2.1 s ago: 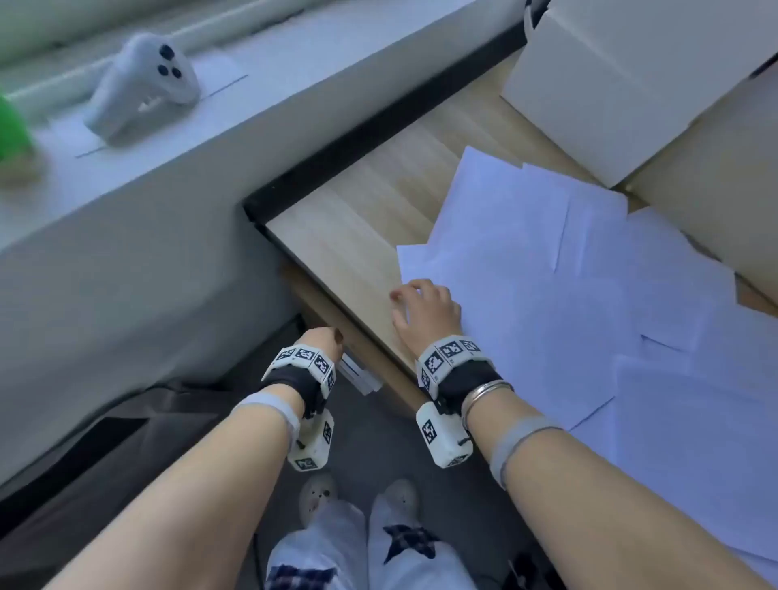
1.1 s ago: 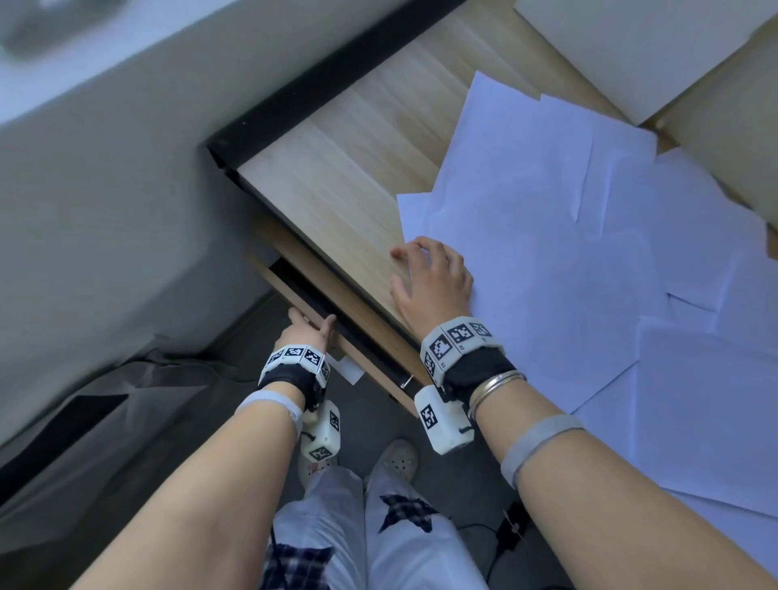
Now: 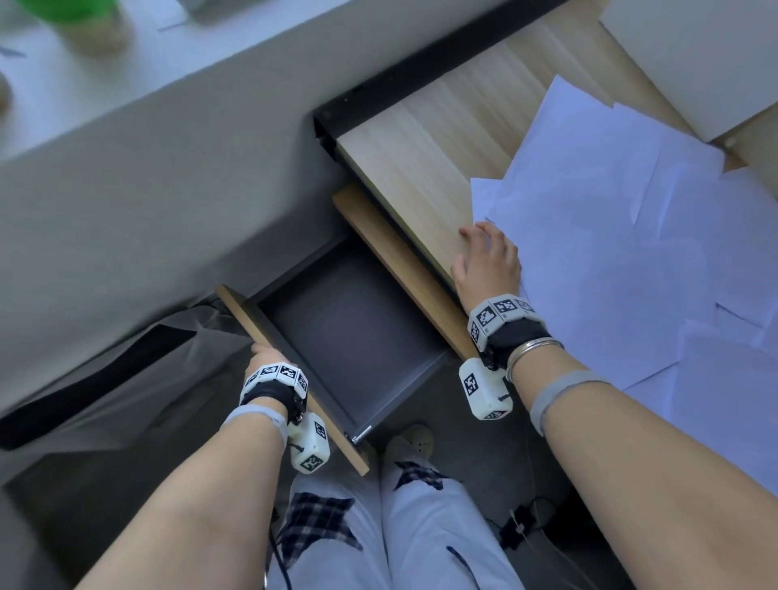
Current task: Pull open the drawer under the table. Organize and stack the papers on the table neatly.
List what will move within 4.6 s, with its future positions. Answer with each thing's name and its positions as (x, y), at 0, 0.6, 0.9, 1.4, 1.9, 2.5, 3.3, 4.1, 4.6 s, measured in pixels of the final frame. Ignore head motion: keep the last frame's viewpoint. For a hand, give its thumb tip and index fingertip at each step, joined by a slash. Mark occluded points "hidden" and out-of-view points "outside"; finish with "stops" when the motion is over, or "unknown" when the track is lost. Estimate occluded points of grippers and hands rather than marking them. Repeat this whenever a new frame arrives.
wood-front drawer: (340, 341) (323, 353) (323, 356) (340, 368) (340, 368) (340, 368) hidden hidden hidden
main stack of white paper: (608, 286) (608, 286) (608, 286) (608, 286) (608, 286) (604, 291) (627, 269) (622, 245) (597, 235)
left hand: (290, 372)/(258, 358) (251, 406)/(218, 389) (248, 410)/(216, 394) (266, 351)/(256, 362) (441, 221)/(435, 217) (583, 248)/(581, 192) (603, 177)/(600, 149) (608, 180)/(581, 150) (571, 159)/(558, 142)
right hand: (466, 257)/(466, 231) (467, 259)/(466, 231) (466, 260)/(464, 234) (483, 273)/(485, 238) (603, 304)/(597, 282) (649, 303)/(680, 259) (711, 293)/(708, 297) (699, 259)/(686, 265) (664, 245)/(699, 234)

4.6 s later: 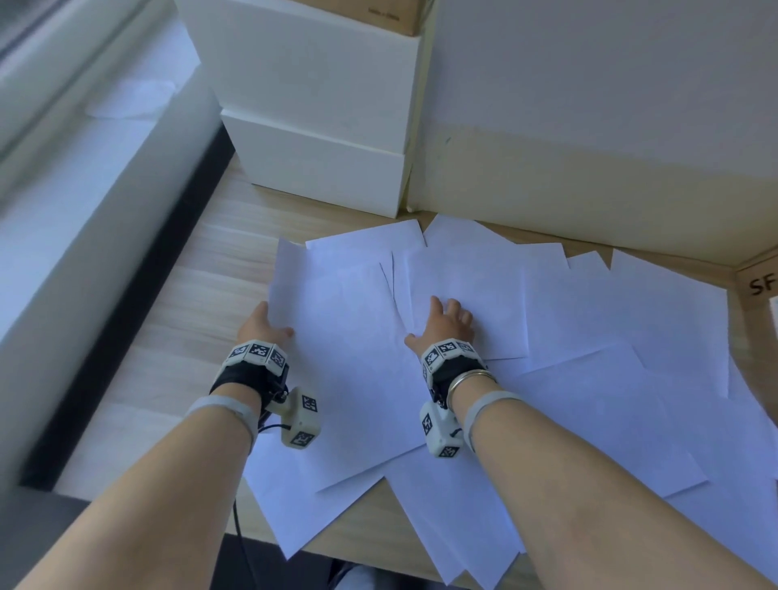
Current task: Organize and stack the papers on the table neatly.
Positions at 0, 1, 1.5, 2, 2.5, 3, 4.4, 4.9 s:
main stack of white paper: (353, 371) (364, 377) (346, 380) (356, 382) (390, 383) (414, 392) (438, 384) (426, 379)
white paper sheet: (468, 298) (468, 298) (471, 298) (444, 292) (415, 335) (434, 350) hidden hidden
left hand: (287, 331)/(273, 316) (322, 328)/(312, 310) (294, 334)/(284, 316) (306, 330)/(297, 315) (334, 345)/(327, 321) (352, 348)/(356, 328) (408, 348)/(390, 336) (388, 349)/(373, 335)
right hand: (410, 336)/(433, 301) (442, 304)/(431, 308) (408, 333)/(435, 290) (433, 318)/(409, 310) (440, 357)/(439, 361) (534, 396)/(509, 390) (497, 376)/(502, 366) (536, 377)/(559, 346)

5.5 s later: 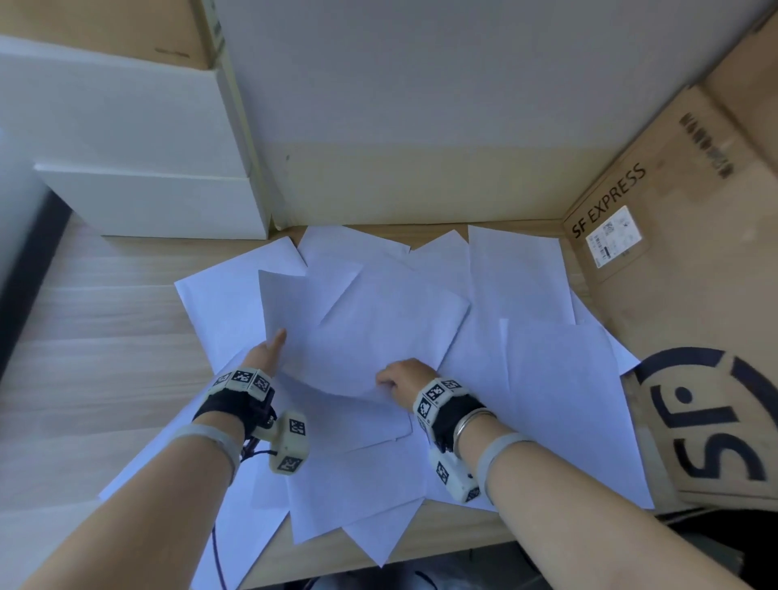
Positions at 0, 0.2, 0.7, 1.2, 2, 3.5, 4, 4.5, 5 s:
main stack of white paper: (340, 383) (350, 378) (356, 374) (338, 252) (342, 265) (371, 343) (375, 339) (366, 333) (359, 340)
white paper sheet: (383, 328) (369, 342) hidden hidden hidden hidden hidden hidden hidden
loose bunch of white sheets: (571, 401) (571, 401) (571, 401) (571, 401) (571, 401) (584, 390) (585, 385) (538, 331) (532, 329)
left hand: (283, 332)/(276, 355) (297, 363)/(285, 353) (313, 362)/(302, 349) (298, 285)/(283, 271) (316, 269)/(291, 250) (334, 340)/(331, 328) (339, 332)/(336, 319) (328, 329)/(324, 319) (320, 335)/(317, 325)
right hand: (405, 383)/(383, 392) (417, 378)/(387, 394) (405, 360)/(413, 351) (404, 277)/(402, 266) (384, 273)/(396, 263) (506, 385)/(546, 360) (509, 388)/(526, 368) (481, 322)/(487, 317) (478, 341)/(492, 317)

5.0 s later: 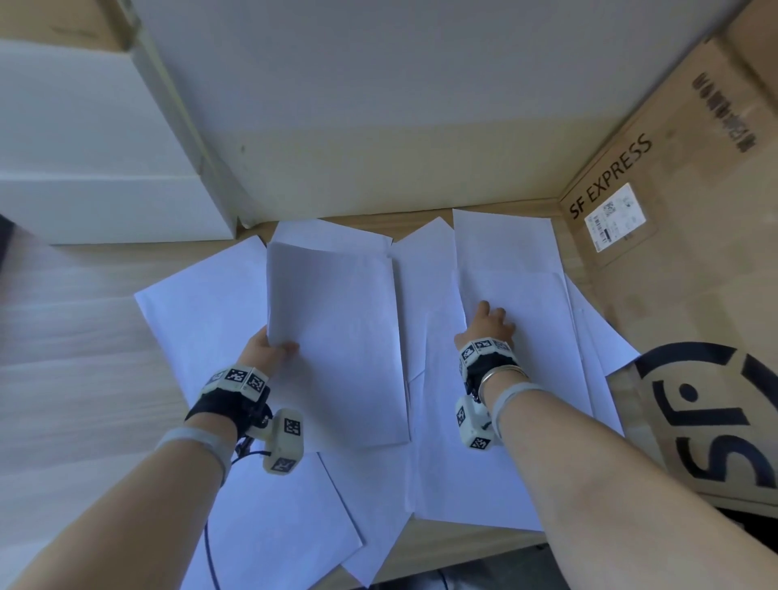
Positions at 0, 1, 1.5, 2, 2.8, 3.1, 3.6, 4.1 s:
main stack of white paper: (338, 347) (342, 372) (353, 374) (351, 376) (355, 380) (358, 382) stops
loose bunch of white sheets: (520, 341) (483, 388) (497, 392) (529, 386) (560, 337) (576, 322) (560, 357) (584, 350)
left hand: (294, 346)/(292, 333) (299, 370)/(295, 353) (307, 371)/(305, 355) (309, 374)/(307, 359) (307, 378)/(307, 355) (309, 376)/(309, 356) (310, 372)/(310, 352) (314, 370)/(317, 354)
right hand: (468, 340)/(482, 313) (515, 390)/(555, 373) (538, 386)/(563, 384) (571, 387)/(597, 394) (614, 341)/(610, 324) (629, 333)/(626, 316) (630, 358)/(620, 355) (641, 369)/(632, 359)

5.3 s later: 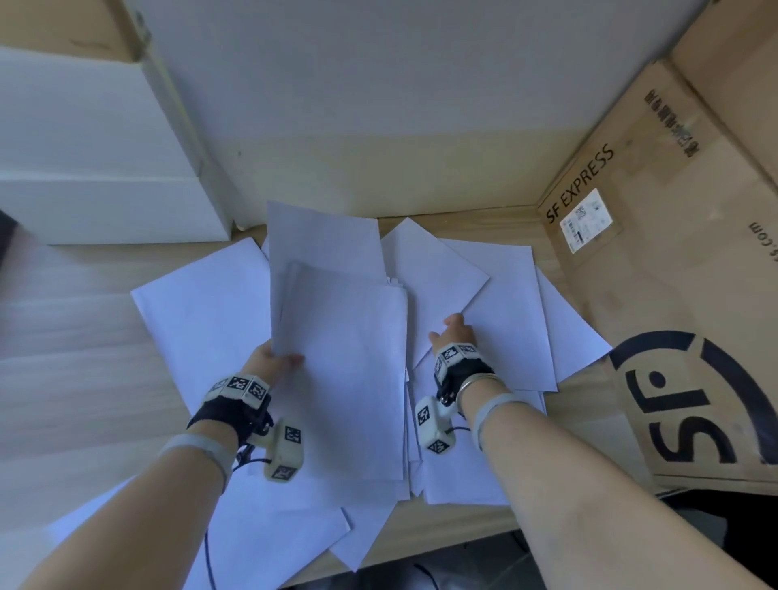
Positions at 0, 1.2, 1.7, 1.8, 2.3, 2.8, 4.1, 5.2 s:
main stack of white paper: (338, 371) (341, 371) (333, 378) (333, 381) (336, 384) (335, 381) (348, 279) (300, 235)
small bunch of white sheets: (474, 322) (479, 341) (479, 377) (473, 381) (474, 380) (474, 379) hidden hidden
left hand: (300, 360)/(294, 353) (303, 361)/(296, 353) (295, 370)/(289, 360) (296, 371)/(290, 360) (297, 372)/(291, 360) (294, 372)/(289, 360) (302, 323)/(294, 311) (152, 123)/(198, 130)
right hand: (433, 333)/(445, 323) (536, 339)/(536, 325) (533, 392)/(542, 385) (523, 401)/(539, 392) (521, 408)/(538, 395) (535, 392)/(531, 386) (404, 302)/(410, 301) (355, 232)/(372, 217)

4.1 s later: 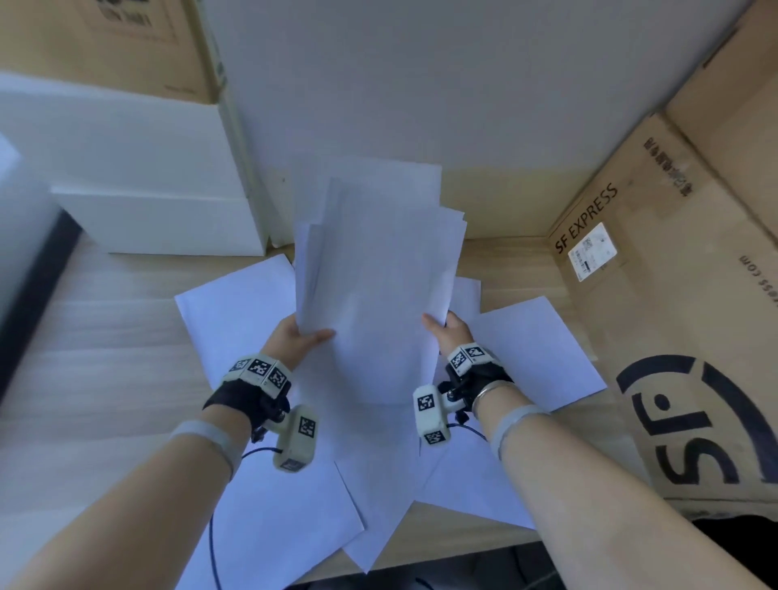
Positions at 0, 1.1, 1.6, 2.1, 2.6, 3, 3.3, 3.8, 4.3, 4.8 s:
main stack of white paper: (374, 292) (342, 248) (345, 263) (346, 263) (354, 256) (292, 309) (218, 355) (176, 398) (187, 377) (203, 378)
white paper sheet: (237, 319) (237, 319) (237, 319) (237, 319) (237, 319) (237, 319) (237, 319) (289, 325) (289, 290) (304, 322)
white paper sheet: (277, 517) (277, 517) (277, 517) (277, 517) (277, 517) (277, 517) (277, 517) (230, 551) (293, 369) (303, 369)
left hand: (332, 329)/(325, 319) (246, 153)/(270, 159) (296, 208)/(271, 182) (304, 277)/(301, 277) (316, 280)/(313, 281) (261, 335)/(246, 330) (171, 392)/(161, 384) (121, 435)/(117, 430) (135, 409)/(129, 403) (153, 408)/(147, 396)
right hand: (424, 316)/(429, 316) (387, 248)/(400, 238) (382, 261)/(392, 245) (387, 272)/(392, 280) (393, 282)/(396, 287) (352, 311)/(352, 319) (314, 363)/(302, 368) (282, 420)/(269, 407) (316, 356)/(328, 336) (322, 360)/(331, 353)

